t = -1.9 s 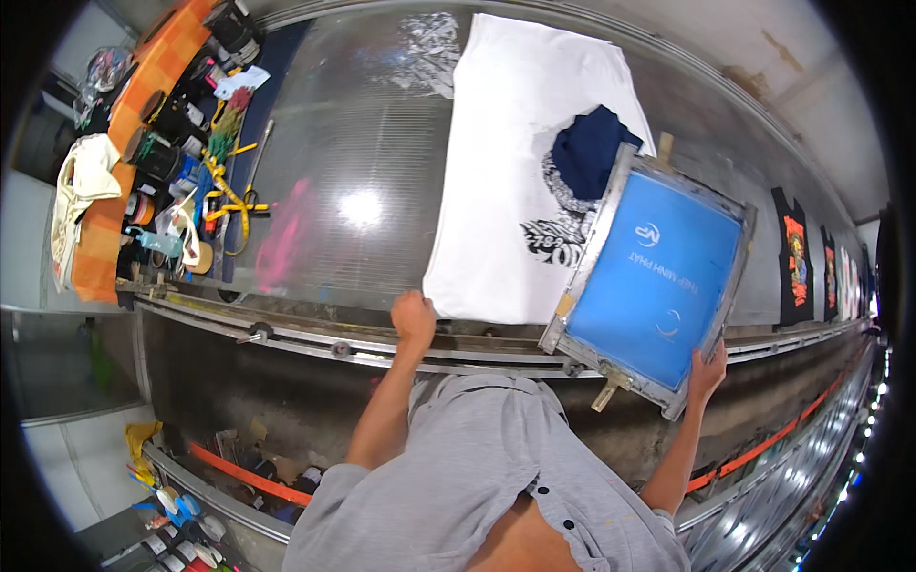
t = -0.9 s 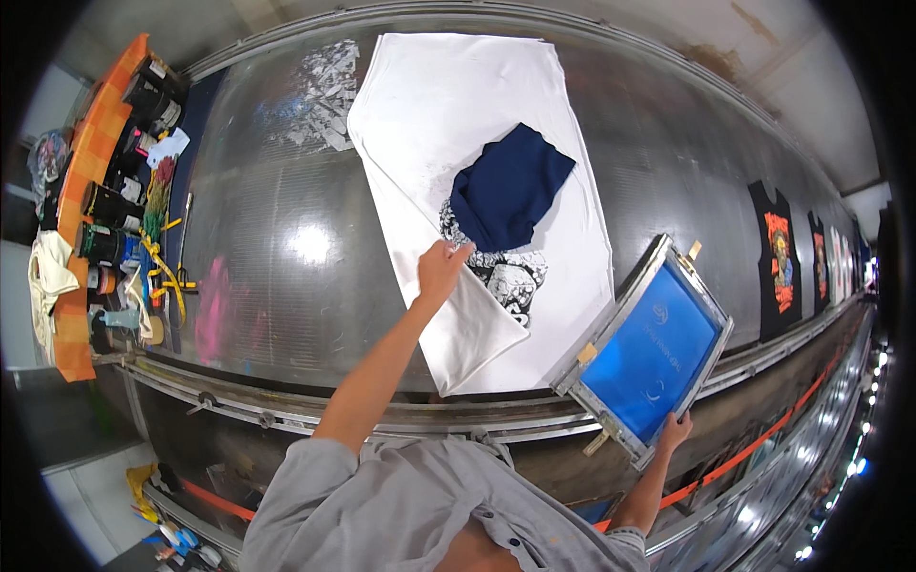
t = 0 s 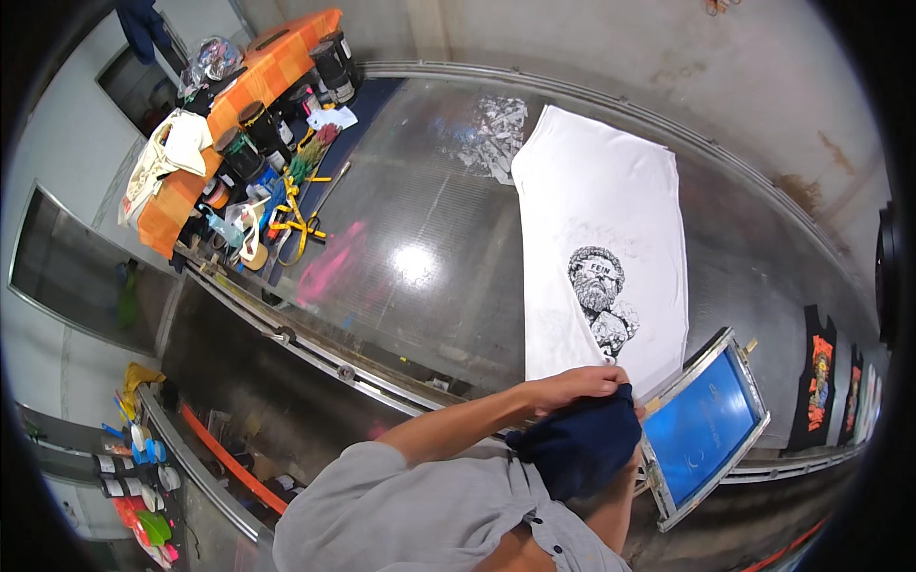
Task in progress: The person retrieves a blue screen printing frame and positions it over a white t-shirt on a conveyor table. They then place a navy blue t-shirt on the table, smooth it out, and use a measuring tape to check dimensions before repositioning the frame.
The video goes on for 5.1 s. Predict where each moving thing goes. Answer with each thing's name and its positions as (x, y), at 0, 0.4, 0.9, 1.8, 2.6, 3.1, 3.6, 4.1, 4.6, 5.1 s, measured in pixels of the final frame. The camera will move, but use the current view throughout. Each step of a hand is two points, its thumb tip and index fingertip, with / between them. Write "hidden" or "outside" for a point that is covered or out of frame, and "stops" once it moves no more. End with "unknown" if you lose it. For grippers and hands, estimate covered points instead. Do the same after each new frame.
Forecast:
navy blue t-shirt: (580, 440) (540, 438) (501, 431) (553, 360) (483, 275) (443, 290) (372, 332) (381, 160) (405, 262) (437, 271)
left hand: (612, 396)/(623, 393) (501, 444)/(523, 423) (439, 417)/(450, 412) (460, 322)/(483, 326) (356, 276)/(380, 260) (380, 297)/(407, 302) (282, 304)/(309, 288) (237, 161)/(255, 141) (291, 293)/(284, 281) (333, 293)/(323, 286)
right hand: (641, 404)/(620, 386) (575, 427)/(576, 426) (550, 431)/(541, 433) (563, 420)/(596, 421) (665, 273)/(674, 261) (505, 330)/(478, 324) (473, 404)/(471, 381) (561, 185)/(563, 175) (511, 314)/(518, 306) (500, 356)/(517, 353)

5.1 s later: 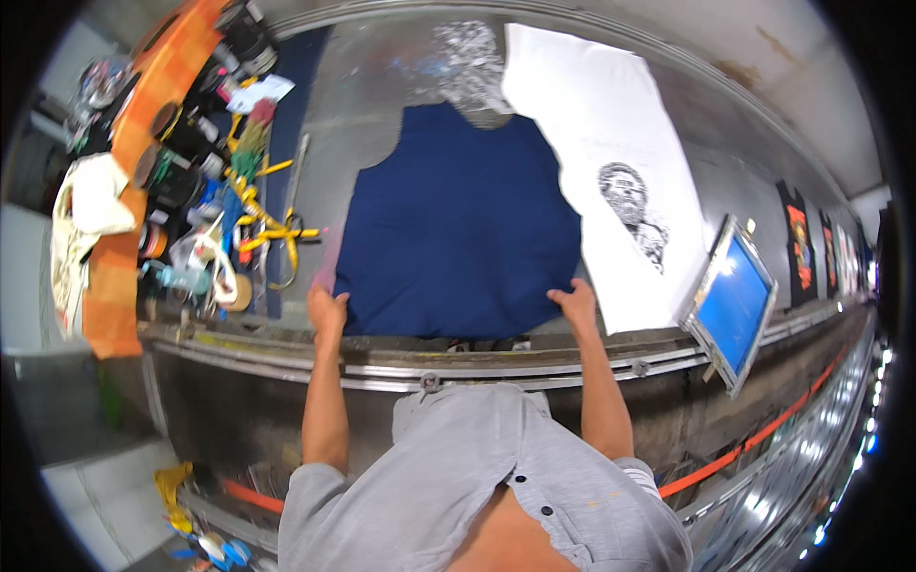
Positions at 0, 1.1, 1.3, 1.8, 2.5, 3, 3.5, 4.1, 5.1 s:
navy blue t-shirt: (458, 229) (455, 212) (455, 259) (452, 247) (447, 235) (442, 231) (441, 232) (439, 245) (440, 276)
left hand: (344, 297)/(327, 294) (239, 265)/(237, 253) (295, 305)/(297, 300) (385, 341)/(379, 336) (374, 331)/(369, 332) (325, 287)/(305, 291) (320, 284)/(310, 280) (321, 297)/(320, 296) (334, 293)/(332, 290)
right hand: (552, 293)/(564, 284) (588, 224)/(584, 205) (549, 267)/(549, 254) (539, 299)/(545, 292) (484, 342)/(490, 339) (539, 298)/(551, 298) (539, 279)/(546, 280) (560, 289)/(558, 291) (552, 287)/(548, 287)

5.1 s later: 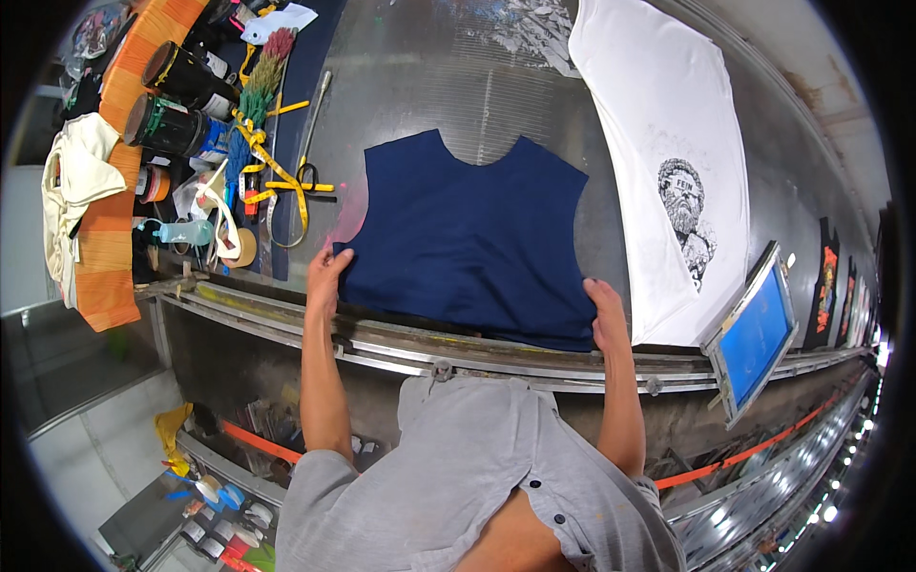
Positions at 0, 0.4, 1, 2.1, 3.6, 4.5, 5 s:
navy blue t-shirt: (469, 250) (465, 255) (465, 258) (462, 264) (460, 270) (463, 271) (458, 264)
left hand: (348, 254)/(347, 248) (345, 256)/(348, 247) (345, 266)/(343, 266) (353, 286)/(356, 261) (351, 296)/(355, 270) (340, 286)/(338, 262) (431, 325)/(436, 318)
right hand: (588, 285)/(583, 282) (581, 300)/(578, 289) (571, 300)/(574, 294) (574, 307)/(575, 295) (568, 316)/(568, 305) (587, 332)/(598, 310) (518, 337)/(522, 327)

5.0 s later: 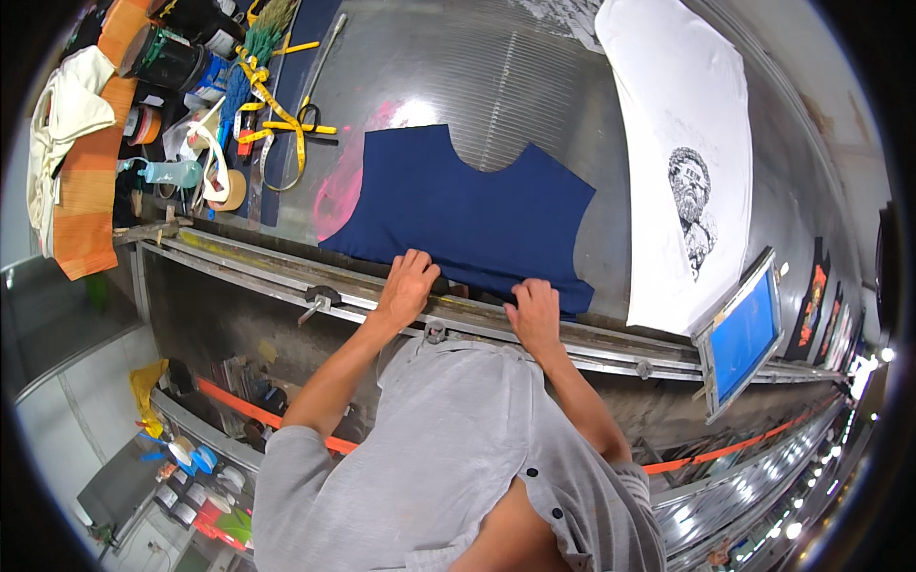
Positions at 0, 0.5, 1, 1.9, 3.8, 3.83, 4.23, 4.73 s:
navy blue t-shirt: (461, 222) (465, 227) (466, 227) (472, 228) (483, 224) stops
left hand: (425, 283)/(432, 276) (421, 280)/(426, 274) (332, 240)/(319, 234) (383, 221)/(365, 203) (541, 276)/(545, 217) (541, 262)/(541, 202) (562, 296)/(578, 242) (419, 209)/(380, 173)
right hand: (514, 304)/(519, 294) (514, 307)/(516, 300) (587, 302)/(594, 303) (588, 300)/(602, 293) (593, 320)/(607, 316) stops

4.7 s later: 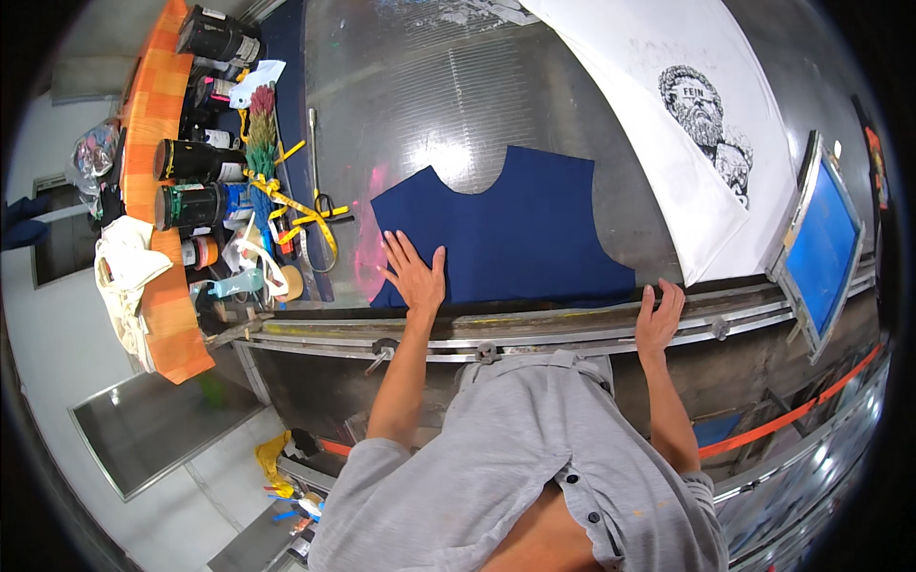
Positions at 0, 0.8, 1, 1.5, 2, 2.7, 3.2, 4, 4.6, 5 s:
blue screen printing frame: (822, 246) (822, 246) (817, 241) (809, 221) (803, 183) (798, 187) (798, 187) (791, 186) (790, 178) (787, 176)
left hand: (445, 248)/(399, 231) (563, 265)/(546, 222) (545, 270)/(530, 228) (756, 218)/(745, 214) (794, 240)/(786, 230) (790, 255)/(789, 236) (803, 284)/(807, 270) (805, 283)/(806, 272) (807, 276)/(807, 265) (803, 274)/(805, 264)
right hand: (651, 289)/(662, 281) (721, 309)/(736, 303) (818, 326)/(830, 339) (828, 306)/(828, 302) (842, 235)/(843, 230) (830, 239)/(837, 225) (832, 229)/(838, 217) (828, 220)/(833, 210) stops

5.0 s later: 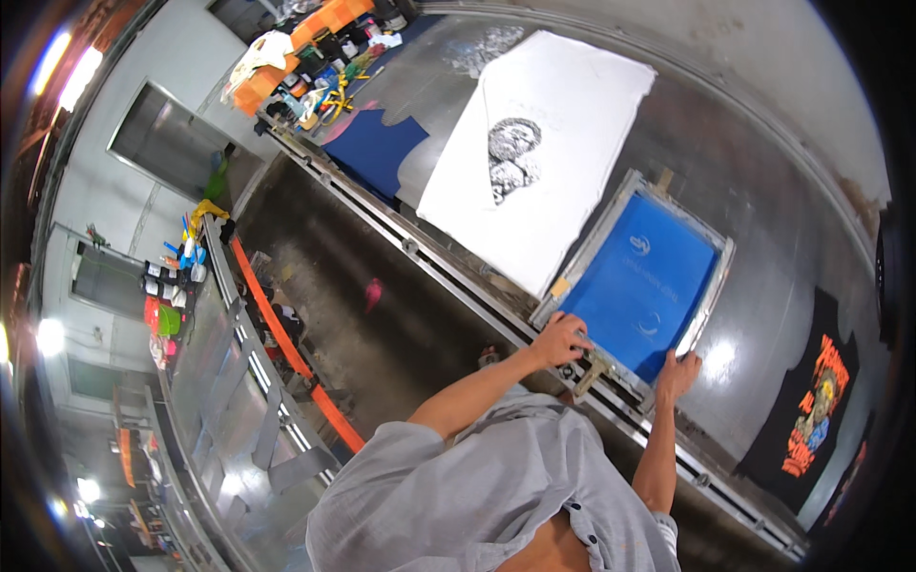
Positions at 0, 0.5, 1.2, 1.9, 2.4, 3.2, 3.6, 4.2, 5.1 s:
blue screen printing frame: (640, 286) (588, 204) (413, 140) (405, 142) (403, 143) (403, 141) (402, 141) (402, 140) (450, 148)
left hand: (579, 359)/(589, 351) (521, 281)/(529, 267) (368, 193)/(372, 177) (352, 182)/(356, 172) (352, 177)/(356, 172) (352, 176)/(356, 173) (353, 178)/(356, 172) (355, 176)/(356, 173) (328, 124)/(331, 128)
right hand: (675, 353)/(686, 356) (641, 284)/(657, 287) (441, 179)/(459, 173) (421, 187)/(438, 181) (417, 184)/(434, 176) (415, 182)/(432, 174) (416, 181)/(432, 175) (426, 182)/(442, 176) (453, 194)/(470, 193)

